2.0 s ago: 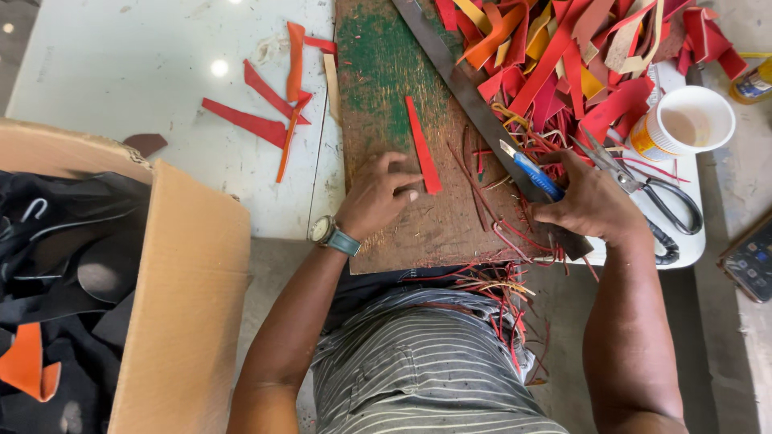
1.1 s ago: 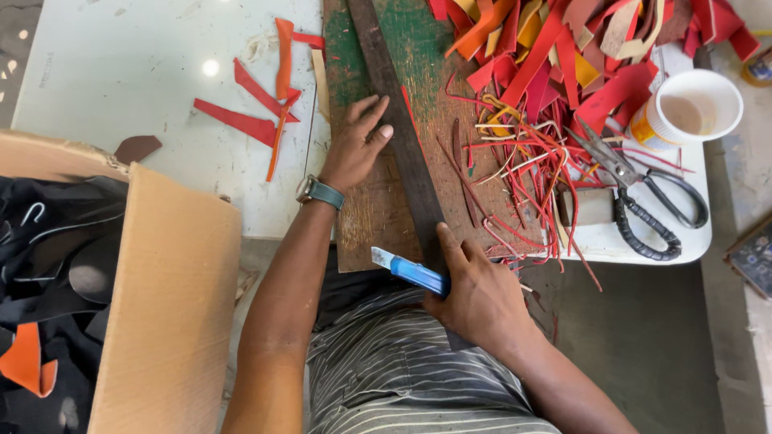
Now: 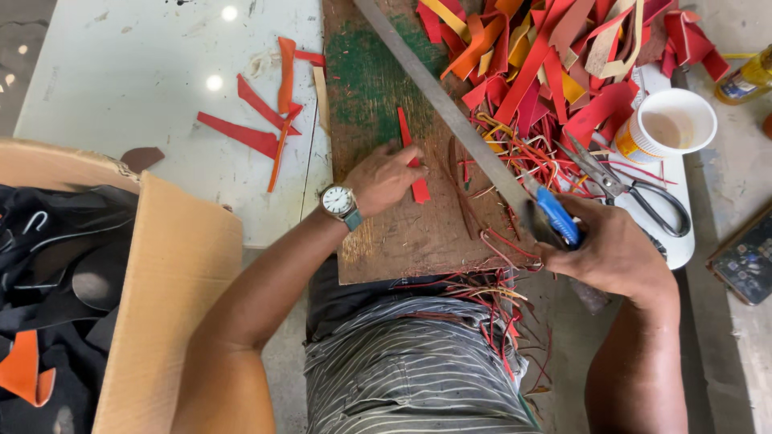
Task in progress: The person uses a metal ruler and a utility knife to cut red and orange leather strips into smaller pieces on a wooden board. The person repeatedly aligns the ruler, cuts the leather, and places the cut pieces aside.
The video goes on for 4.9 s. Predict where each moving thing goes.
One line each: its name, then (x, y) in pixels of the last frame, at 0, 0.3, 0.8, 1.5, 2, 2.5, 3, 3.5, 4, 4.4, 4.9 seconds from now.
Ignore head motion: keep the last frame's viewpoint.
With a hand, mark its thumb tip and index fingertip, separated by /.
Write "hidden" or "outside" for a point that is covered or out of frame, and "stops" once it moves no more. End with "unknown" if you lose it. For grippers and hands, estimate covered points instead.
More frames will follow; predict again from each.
long dark metal ruler: (456, 121) (463, 118) (408, 138) (394, 155) (429, 106) (433, 103) (429, 103) (431, 106) (430, 104) (428, 106) (433, 110)
blue utility knife: (552, 212) (573, 206) (452, 261) (391, 279) (494, 197) stops
tapered bright red leather strip: (413, 157) (418, 149) (406, 163) (406, 163) (404, 157) (427, 165) (482, 150) (532, 72) stops
wedge-shaped crimson leather strip: (241, 134) (241, 134) (241, 134) (241, 134) (241, 134) (241, 134) (241, 134) (231, 132) (195, 127) (195, 127) (182, 102)
bent crimson leather strip: (263, 107) (263, 107) (263, 107) (263, 107) (263, 107) (263, 107) (263, 107) (251, 101) (286, 119) stops
thin orange leather strip: (281, 149) (281, 149) (281, 149) (281, 149) (281, 149) (281, 149) (281, 149) (259, 139) (211, 151) stops
long red leather strip: (310, 57) (310, 57) (310, 57) (310, 57) (310, 57) (310, 57) (310, 57) (310, 57) (310, 57) (321, 75) (305, 118)
beige leather strip: (321, 98) (321, 98) (321, 98) (321, 98) (321, 98) (321, 98) (321, 98) (321, 98) (321, 98) (321, 114) (307, 151)
left hand: (407, 177)/(424, 173) (410, 136)/(406, 129) (370, 125)/(353, 97) (390, 145)/(389, 120) (415, 144)/(393, 114) (415, 177)/(402, 151) (512, 85)/(499, 82) (317, 104)/(318, 89) (314, 83)/(310, 59) (325, 72)/(326, 62) (221, 83)/(172, 75)
right hand: (540, 254)/(549, 210) (552, 251)/(554, 193) (458, 294)/(457, 234) (410, 298)/(427, 237) (485, 235)/(502, 185) stops

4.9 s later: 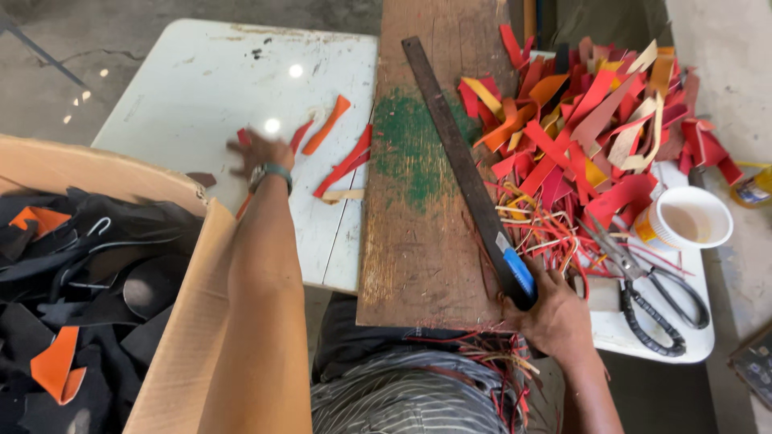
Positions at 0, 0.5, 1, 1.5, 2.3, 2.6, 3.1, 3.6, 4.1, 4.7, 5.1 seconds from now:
long dark metal ruler: (466, 178) (464, 177) (466, 173) (500, 193) (467, 211) (468, 213) (428, 211) (432, 219) (456, 227) (513, 209) (457, 201)
blue utility knife: (517, 269) (516, 269) (522, 275) (590, 280) (511, 312) (508, 305) (414, 322) (429, 345) (520, 337) (630, 314) (531, 332)
wide orange leather strip: (327, 125) (327, 125) (355, 90) (443, 230) (429, 234) (441, 228) (444, 229) (444, 229) (444, 229) (446, 213) (450, 222)
wedge-shaped crimson leather strip: (245, 142) (265, 149) (287, 155) (309, 162) stops
left hand: (281, 131)/(241, 119) (331, 122)/(322, 125) (350, 83)/(351, 85) (441, 216)/(443, 194) (422, 257)/(419, 205) (434, 248)/(425, 206) (430, 227)/(423, 193) (431, 229)/(429, 197) (427, 211)/(416, 178) (483, 266)/(476, 249) (423, 199)/(420, 171)
right hand: (505, 300)/(528, 255) (502, 301)/(525, 258) (512, 304)/(532, 259) (559, 320)/(564, 274) (492, 352)/(511, 301) (490, 349)/(503, 299) (428, 347)/(450, 288) (435, 376)/(456, 299) (495, 379)/(503, 305) (594, 350)/(557, 279) (497, 372)/(503, 302)

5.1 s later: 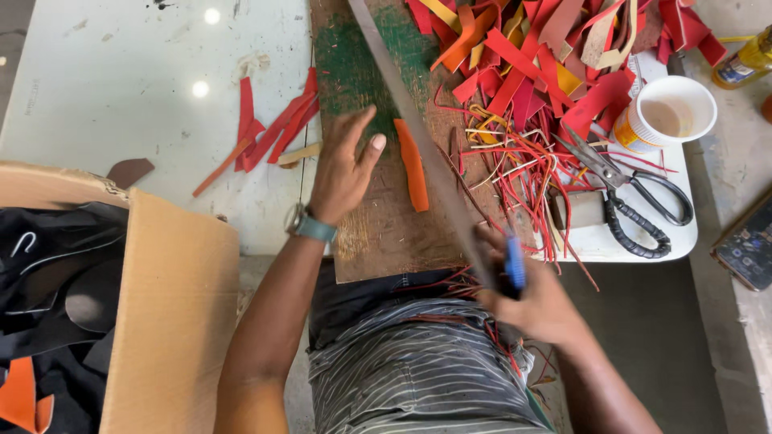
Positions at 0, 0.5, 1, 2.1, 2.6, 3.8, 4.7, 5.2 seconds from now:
long dark metal ruler: (419, 135) (399, 141) (438, 146) (405, 152) (486, 139) (477, 144) (404, 146) (409, 146)
blue utility knife: (514, 259) (431, 269) (528, 254) (441, 268) (567, 223) (552, 226) (451, 275) (439, 265)
left hand: (381, 140)/(373, 108) (399, 150)/(395, 120) (409, 203)/(393, 128) (408, 163)/(396, 129) (434, 208)/(424, 165) (423, 203)/(420, 198) (417, 224)/(417, 216) (410, 181)/(403, 149)
right hand: (484, 304)/(482, 234) (420, 303)/(442, 229) (490, 301)/(497, 224) (435, 304)/(450, 234) (591, 245)/(536, 219) (566, 244)/(517, 224) (449, 304)/(461, 251) (429, 290)/(444, 235)

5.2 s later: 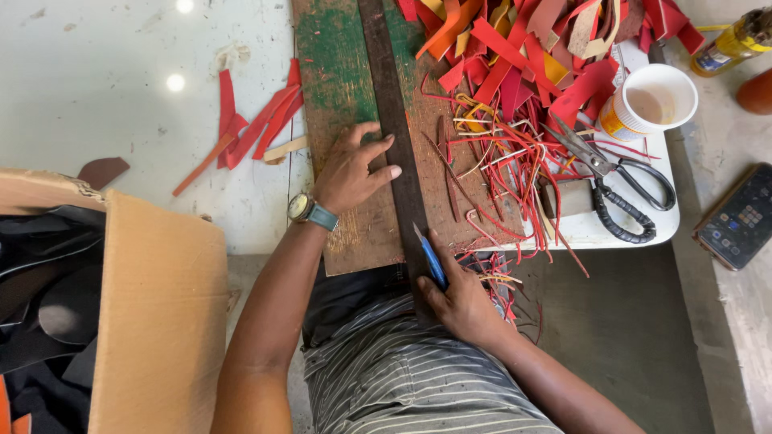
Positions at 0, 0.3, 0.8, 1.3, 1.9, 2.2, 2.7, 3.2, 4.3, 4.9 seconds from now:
blue utility knife: (431, 258) (446, 259) (590, 238) (596, 226) (597, 222) (595, 229) (592, 239) (595, 272) (605, 265) (608, 284)
left hand: (398, 175)/(390, 142) (406, 176)/(393, 129) (411, 183)/(391, 122) (413, 193)/(392, 120) (412, 195)/(390, 121) (412, 193)/(390, 121) (412, 195)/(390, 120) (412, 193)/(390, 119) (416, 198)/(391, 131) (406, 210)/(392, 139)
right hand: (421, 283)/(434, 228) (430, 282)/(436, 241) (576, 250)/(587, 208) (574, 246)/(576, 213) (587, 246)/(576, 212) (577, 244)/(568, 209) (580, 243)/(571, 197) (566, 237)/(562, 207) (575, 225)/(573, 203) (582, 234)/(579, 212)

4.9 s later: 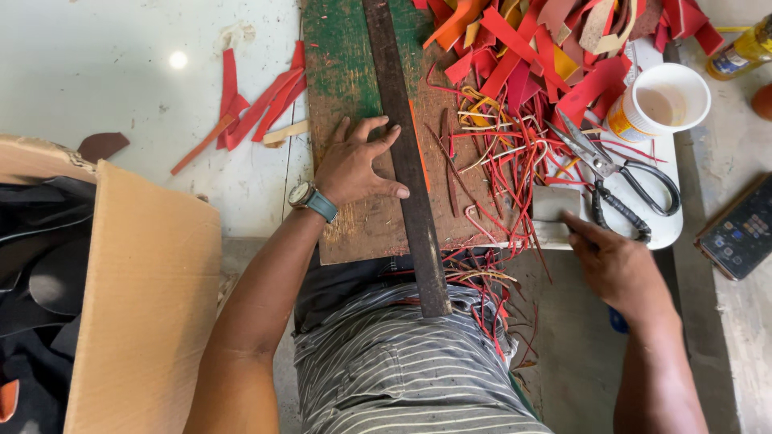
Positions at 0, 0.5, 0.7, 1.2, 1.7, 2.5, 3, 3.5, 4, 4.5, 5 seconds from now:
blue utility knife: (606, 287) (476, 296) (475, 295) (474, 297) (475, 293) (462, 187) (457, 150) (454, 150) (451, 161) (462, 204) (484, 248)
left hand: (406, 202)/(396, 129) (409, 203)/(399, 129) (408, 204)/(399, 130) (412, 178)/(399, 133) (416, 182)/(400, 106) (418, 182)/(398, 92) (416, 182)/(399, 93) (419, 188)/(400, 98) (420, 188)/(402, 98) (420, 187)/(402, 95) (417, 182)/(401, 92)
right hand: (583, 235)/(581, 213) (447, 296)/(450, 249) (448, 297)/(450, 249) (443, 296)/(443, 249) (444, 283)/(455, 249) (460, 157)/(455, 141) (432, 118)/(438, 114) (426, 120)/(441, 120) (425, 135)/(443, 136) (432, 171)/(452, 174) (460, 220)/(468, 227)

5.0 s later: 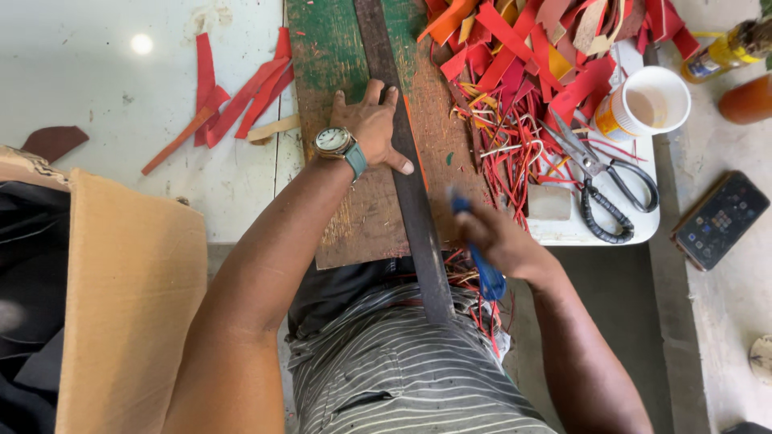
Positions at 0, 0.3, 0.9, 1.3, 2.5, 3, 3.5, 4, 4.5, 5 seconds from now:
blue utility knife: (478, 245) (472, 218) (480, 176) (445, 146) (454, 216) (476, 220) (439, 145) (448, 190) (472, 266) (436, 137)
right hand: (454, 218)/(460, 223) (461, 211)/(451, 188) (458, 145)/(461, 137) (417, 106)/(431, 107) (420, 175)/(436, 176) (455, 186)/(465, 184) (409, 114)/(416, 92) (417, 156)/(432, 158) (441, 237)/(460, 234) (401, 102)/(405, 69)

